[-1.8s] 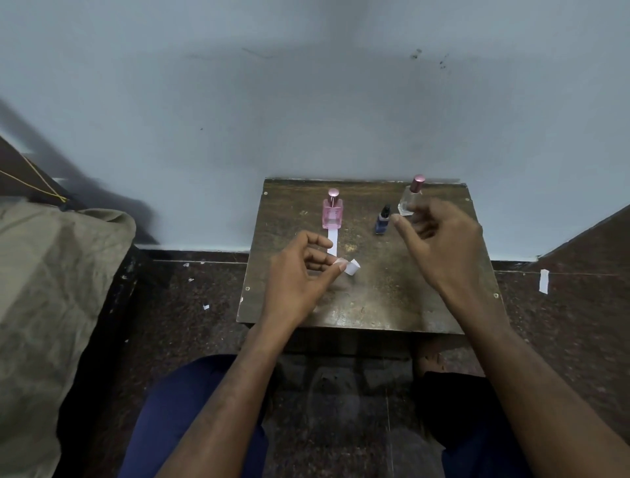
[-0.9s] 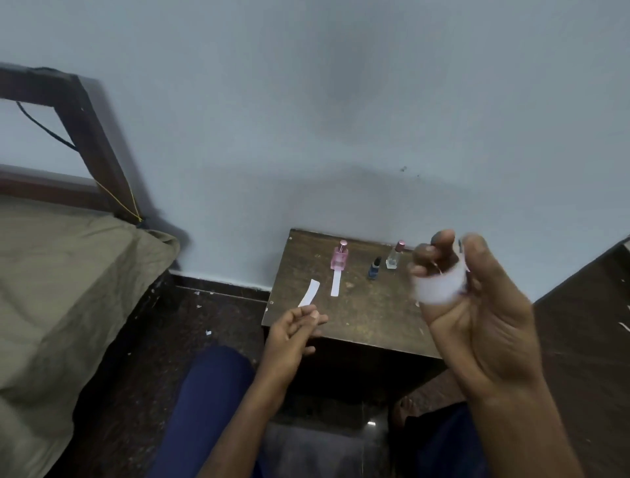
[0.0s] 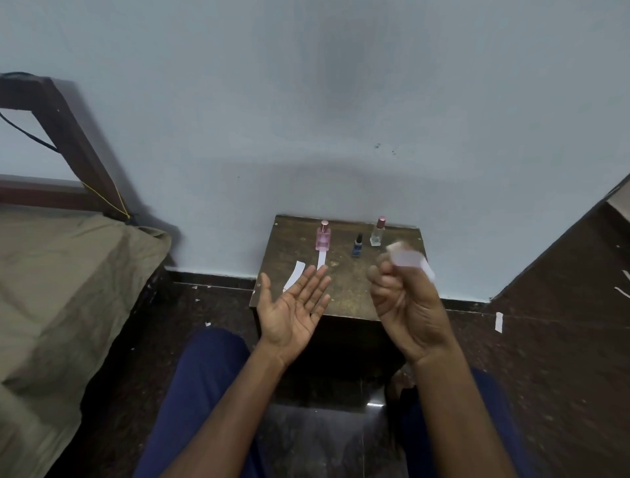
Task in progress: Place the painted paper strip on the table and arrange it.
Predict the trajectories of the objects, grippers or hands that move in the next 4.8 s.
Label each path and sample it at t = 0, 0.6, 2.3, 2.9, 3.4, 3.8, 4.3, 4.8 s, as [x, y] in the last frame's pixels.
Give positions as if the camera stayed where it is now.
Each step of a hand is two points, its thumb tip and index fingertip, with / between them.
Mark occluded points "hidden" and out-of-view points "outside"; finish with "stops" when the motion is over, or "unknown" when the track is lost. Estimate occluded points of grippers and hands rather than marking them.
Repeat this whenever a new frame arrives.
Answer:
white paper strip: [413, 261] [345, 284] [373, 214] [397, 202] [396, 210] [412, 213] outside [372, 323]
left hand: [266, 272]/[311, 276] [273, 268]/[316, 272] [335, 120]/[440, 154] [311, 99]/[445, 128] [298, 117]/[423, 144] [281, 128]/[409, 143] [310, 221]/[374, 222] [294, 252]/[351, 256]
right hand: [378, 253]/[377, 253] [357, 277]/[358, 285] [402, 211]/[421, 219] [449, 194]/[459, 206] [446, 198]/[456, 215] [457, 205]/[465, 217] [556, 214]/[614, 239] [361, 305]/[376, 309]

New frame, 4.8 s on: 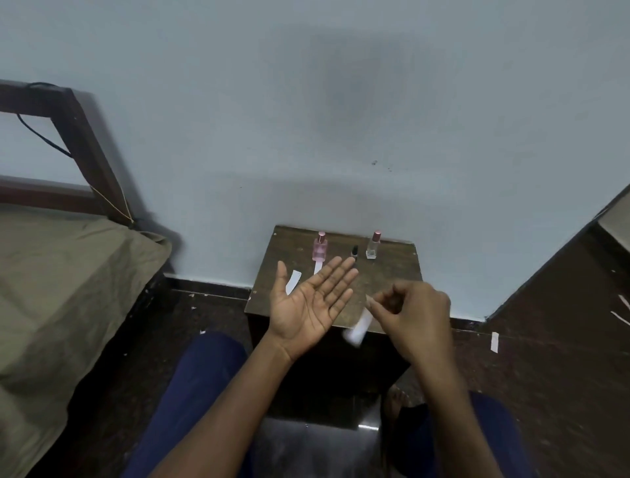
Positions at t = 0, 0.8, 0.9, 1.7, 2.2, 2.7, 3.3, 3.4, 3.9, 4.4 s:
white paper strip: [360, 326] [348, 326] [343, 335] [373, 310] [402, 332] [378, 310] [364, 273] [315, 304] [373, 321] [368, 299]
left hand: [289, 257]/[344, 264] [354, 320]/[354, 311] [353, 326]/[354, 315] [370, 307]/[376, 303] [385, 311]/[383, 303] [364, 291]/[360, 284] [336, 264]/[346, 259] [350, 269]/[367, 265] [373, 319]/[372, 318] [391, 315]/[391, 308]
right hand: [351, 309]/[365, 313] [354, 315]/[355, 319] [354, 319]/[353, 324] [414, 278]/[371, 288] [414, 282]/[366, 262] [428, 280]/[367, 264] [444, 278]/[397, 270] [435, 278]/[389, 272] [419, 280]/[377, 280] [410, 277]/[367, 277]

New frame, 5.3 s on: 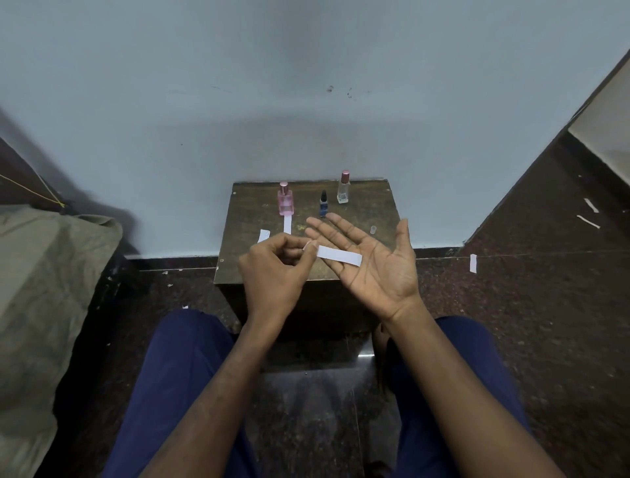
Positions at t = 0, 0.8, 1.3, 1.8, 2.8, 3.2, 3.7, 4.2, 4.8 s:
white paper strip: [338, 255] [321, 267] [328, 247] [324, 241] [320, 238] [320, 241] [320, 240] [320, 241] [318, 233]
small clear plastic cap: [373, 230] [373, 230] [373, 230] [373, 230] [337, 186] [323, 188] [322, 192] [323, 194] [329, 183]
left hand: [315, 241]/[310, 243] [312, 250]/[312, 249] [325, 223]/[325, 221] [323, 220]/[320, 214] [316, 221]/[319, 216] [320, 230]/[320, 218] [319, 228]/[320, 217] [319, 228]/[319, 217] [316, 221]/[316, 211]
right hand: [393, 213]/[324, 229] [365, 209]/[349, 220] [344, 207]/[346, 213] [352, 238]/[359, 218] [339, 186]/[340, 183] [326, 185]/[330, 184] [322, 201]/[325, 189] [324, 199]/[327, 190] [327, 189]/[334, 175]

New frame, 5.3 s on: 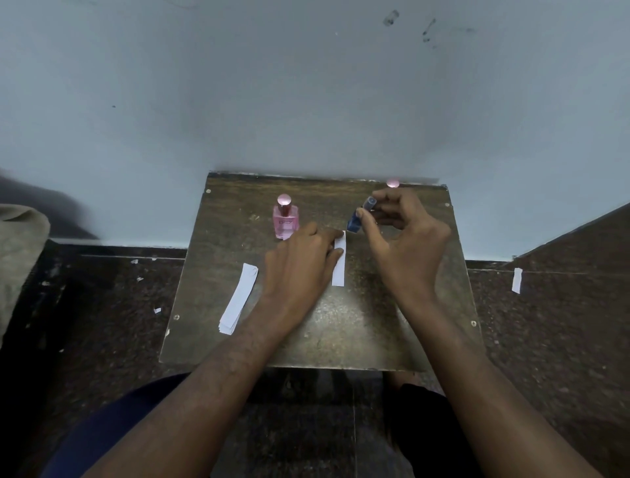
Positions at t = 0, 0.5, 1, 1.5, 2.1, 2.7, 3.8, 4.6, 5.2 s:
small blue bottle: [357, 220] [356, 226] [347, 228] stops
small clear plastic cap: [370, 203] [366, 209] [353, 213] stops
stack of white paper strips: [238, 299] [238, 299] [238, 299] [238, 299] [239, 307] [239, 315] [255, 296] [263, 293] [264, 288]
left hand: [338, 240]/[339, 220] [343, 254]/[342, 234] [342, 253]/[339, 235] [344, 251]/[340, 235] [285, 252]/[285, 243] [240, 285]/[233, 282] [242, 266]/[252, 258] [253, 270]/[257, 249] [247, 264]/[252, 246]
right hand: [366, 209]/[379, 195] [362, 216]/[374, 204] [350, 223]/[360, 210] [350, 221]/[360, 206] [330, 252]/[340, 242] [271, 318]/[269, 310] [266, 315]/[260, 319] [275, 316]/[276, 315] [269, 331]/[285, 318]

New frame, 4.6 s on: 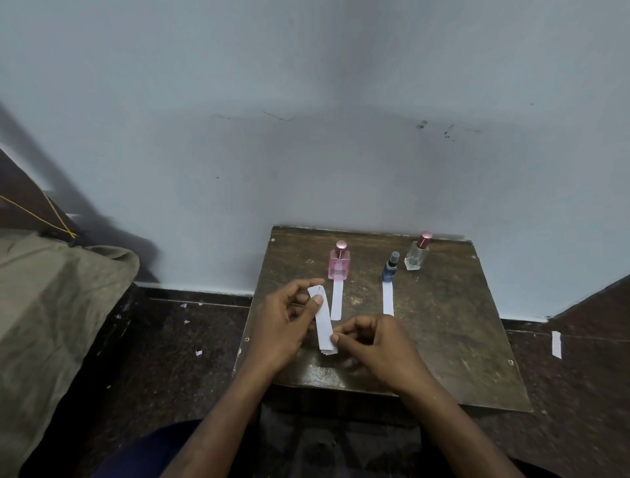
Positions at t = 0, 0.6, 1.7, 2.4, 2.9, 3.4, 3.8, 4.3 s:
stack of white paper strips: [323, 319] [325, 314] [324, 322] [322, 324] [329, 330] [338, 329] [334, 320] [306, 325]
white paper strip: hidden hidden hidden hidden hidden hidden [408, 282] [405, 320]
left hand: [318, 297]/[323, 281] [314, 292]/[318, 278] [330, 313]/[328, 295] [336, 323]/[335, 312] [332, 304]/[342, 310] [343, 312]/[341, 308] [337, 309]/[335, 303] [315, 303]/[313, 302]
right hand: [334, 338]/[334, 338] [331, 348]/[343, 339] [343, 334]/[351, 331] [347, 336]/[350, 331] [351, 328]/[352, 331] [350, 312]/[349, 311] [409, 289]/[406, 292] [397, 300]/[395, 297]

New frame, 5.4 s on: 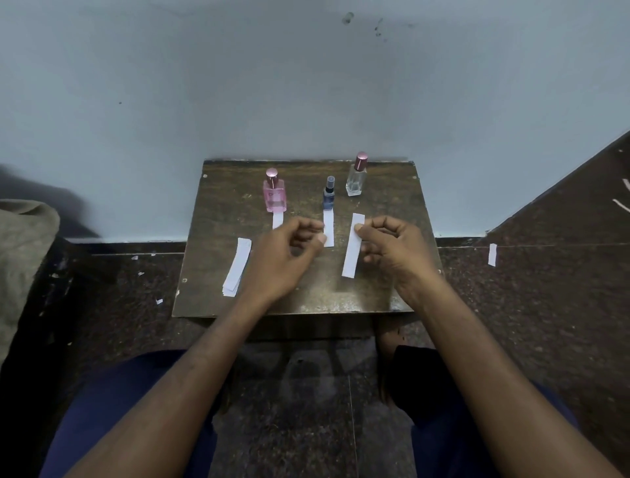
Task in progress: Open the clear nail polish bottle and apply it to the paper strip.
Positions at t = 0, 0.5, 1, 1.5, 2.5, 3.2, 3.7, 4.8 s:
white paper strip: [353, 245] [360, 255] stops
clear glass bottle: [356, 180] [356, 180] [356, 180] [356, 180] [363, 187] [344, 235] [328, 234] [339, 235]
metallic pink bottle cap: [360, 161] [360, 161] [360, 161] [360, 161] [372, 166] [361, 213] [375, 178] [405, 210]
left hand: [323, 237]/[322, 229] [361, 262]/[352, 240] [365, 265]/[359, 236] [352, 248]/[348, 234] [330, 233]/[331, 229] [354, 237]/[354, 210] [338, 241]/[335, 203] [351, 238]/[346, 197]
right hand: [355, 230]/[361, 232] [364, 236]/[368, 241] [364, 238]/[367, 235] [374, 219]/[375, 217] [357, 181]/[368, 174] [350, 220]/[356, 209] [367, 184]/[370, 174] [389, 206]/[403, 210]

